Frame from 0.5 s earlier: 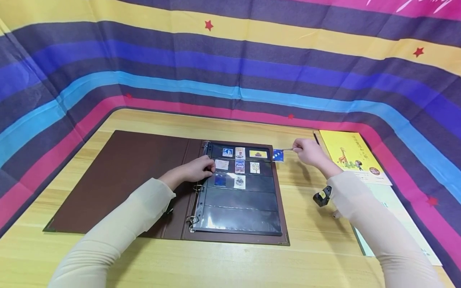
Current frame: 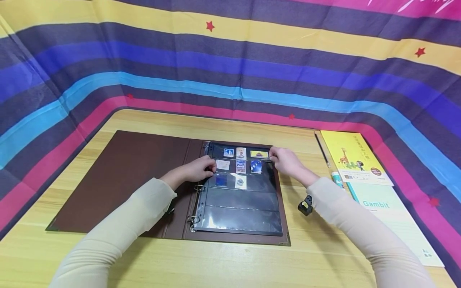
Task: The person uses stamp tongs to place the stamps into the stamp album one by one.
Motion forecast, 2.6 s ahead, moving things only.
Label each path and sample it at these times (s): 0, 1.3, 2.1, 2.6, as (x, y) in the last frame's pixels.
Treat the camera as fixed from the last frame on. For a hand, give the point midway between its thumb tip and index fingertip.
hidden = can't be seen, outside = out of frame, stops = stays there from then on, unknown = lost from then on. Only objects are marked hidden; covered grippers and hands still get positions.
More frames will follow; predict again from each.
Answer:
blue postage stamp with white markings: (256, 166) (260, 183) stops
metal stamp tongs: (267, 161) (269, 173) (276, 163) (289, 168)
right hand: (272, 158) (272, 173) (283, 165) (294, 175)

